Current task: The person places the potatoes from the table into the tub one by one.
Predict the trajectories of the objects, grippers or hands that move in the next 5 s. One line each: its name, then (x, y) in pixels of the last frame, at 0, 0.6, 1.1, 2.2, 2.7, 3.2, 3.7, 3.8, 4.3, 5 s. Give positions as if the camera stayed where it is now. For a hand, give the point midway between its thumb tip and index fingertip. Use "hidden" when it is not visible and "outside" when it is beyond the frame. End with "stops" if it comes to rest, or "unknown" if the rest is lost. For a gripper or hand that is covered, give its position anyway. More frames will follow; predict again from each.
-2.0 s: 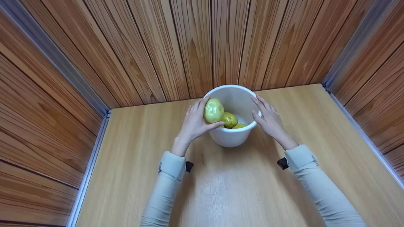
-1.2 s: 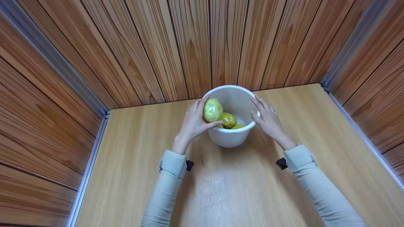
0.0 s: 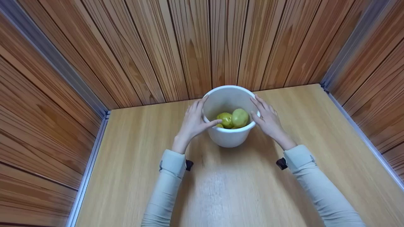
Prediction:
left hand: (217, 109) (215, 109) (213, 111) (205, 118) (202, 121) (199, 125) (195, 128) (194, 129) (193, 132) (189, 138)

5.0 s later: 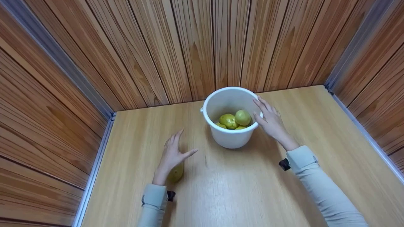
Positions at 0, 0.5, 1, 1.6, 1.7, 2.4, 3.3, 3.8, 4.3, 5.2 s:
left hand: (192, 139) (189, 142) (187, 147) (186, 151) (186, 151) (184, 158) (185, 163) stops

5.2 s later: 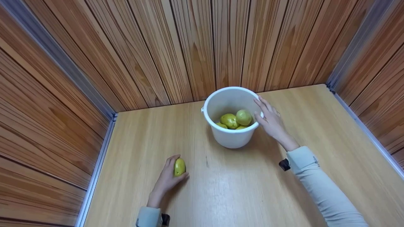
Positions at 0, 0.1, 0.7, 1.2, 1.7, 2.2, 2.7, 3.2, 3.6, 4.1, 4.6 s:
yellow oval potato: (179, 167) (179, 167) (179, 167) (179, 163) (178, 159) (179, 156) (181, 154) (183, 151) (185, 147) (187, 142) (190, 140)
left hand: (187, 164) (187, 164) (186, 164) (186, 161) (186, 156) (187, 152) (189, 151) (192, 148) (194, 144) (195, 139) (198, 137)

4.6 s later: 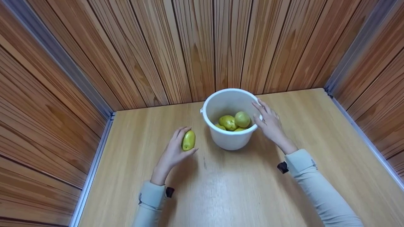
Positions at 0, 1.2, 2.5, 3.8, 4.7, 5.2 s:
yellow oval potato: (189, 141) (194, 133) (198, 126) (205, 119) (209, 117) (213, 116)
left hand: (197, 138) (203, 130) (207, 123) (214, 116) (219, 114) (223, 114)

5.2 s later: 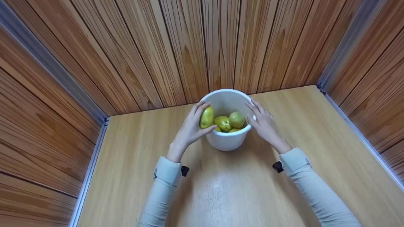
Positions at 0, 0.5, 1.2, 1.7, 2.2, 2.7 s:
yellow oval potato: (206, 117) (209, 115) (213, 113) (215, 113) (216, 121) (216, 121)
left hand: (216, 115) (218, 113) (222, 110) (223, 110) (220, 109) (217, 111)

